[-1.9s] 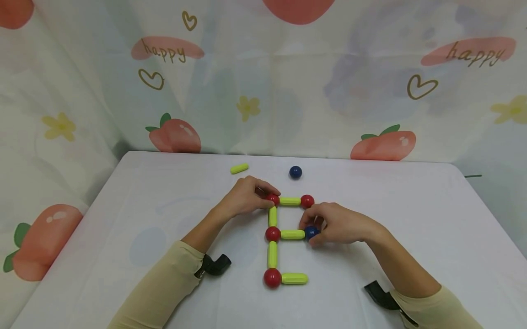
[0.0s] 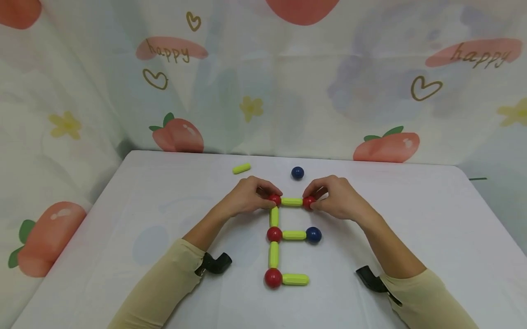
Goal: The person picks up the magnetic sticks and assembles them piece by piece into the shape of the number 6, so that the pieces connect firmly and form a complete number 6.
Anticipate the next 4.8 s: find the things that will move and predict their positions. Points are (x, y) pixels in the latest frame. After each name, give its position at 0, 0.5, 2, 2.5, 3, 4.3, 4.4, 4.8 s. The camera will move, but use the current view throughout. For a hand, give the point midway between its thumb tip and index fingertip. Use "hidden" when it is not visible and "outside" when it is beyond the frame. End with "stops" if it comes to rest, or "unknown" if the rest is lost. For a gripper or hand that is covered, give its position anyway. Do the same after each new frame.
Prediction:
yellow-green magnetic stick: (241, 169) (241, 169) (248, 170) (267, 185) (290, 213) (316, 255) stops
left hand: (288, 200) (273, 187) (260, 169) (278, 182) (302, 209) (325, 250) stops

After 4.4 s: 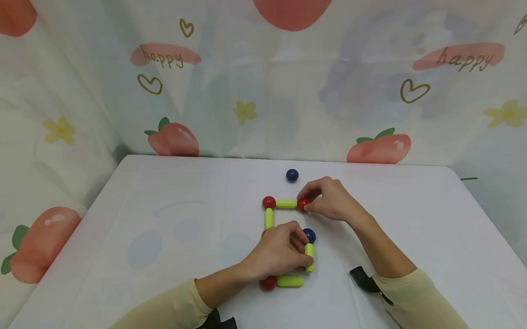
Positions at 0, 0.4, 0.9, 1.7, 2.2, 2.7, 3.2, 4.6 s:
left hand: (319, 251) (319, 252) (320, 251) (319, 253) (317, 254) (310, 246) (290, 231) (285, 237)
right hand: (310, 203) (311, 204) (311, 204) (311, 204) (310, 204) (310, 204) (311, 204) (304, 174)

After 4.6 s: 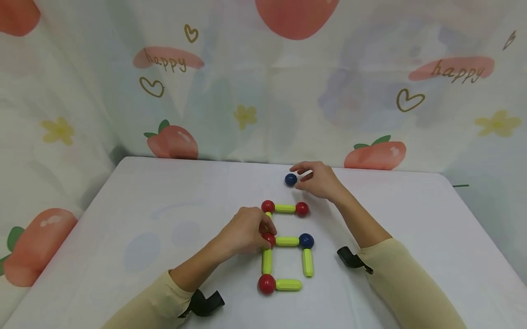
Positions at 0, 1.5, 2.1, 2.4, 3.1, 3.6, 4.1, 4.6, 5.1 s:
blue magnetic ball: (291, 180) (301, 187) (303, 207) (306, 225) (305, 256) (308, 275) (309, 282) stops
right hand: (302, 178) (310, 186) (312, 208) (315, 225) (313, 256) (315, 277) (316, 284) stops

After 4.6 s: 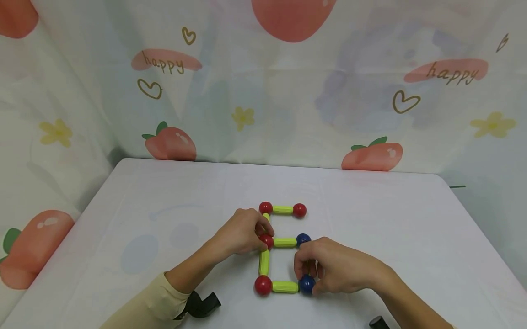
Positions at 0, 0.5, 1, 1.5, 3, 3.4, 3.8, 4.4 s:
yellow-green magnetic stick: (306, 264) (306, 264) (306, 264) (306, 264) (306, 264) (301, 251) (297, 239) (296, 234)
blue magnetic ball: (307, 284) (307, 284) (307, 285) (307, 285) (307, 285) (304, 271) (299, 258) (298, 253)
magnetic stick and ball assembly: (282, 242) (282, 242) (282, 242) (282, 242) (282, 242) (278, 233) (275, 222) (275, 218)
left hand: (280, 243) (280, 242) (278, 245) (278, 283) (278, 288) (277, 275) (275, 260) (274, 254)
right hand: (314, 286) (313, 285) (314, 259) (310, 237) (309, 240) (305, 231) (303, 219) (301, 215)

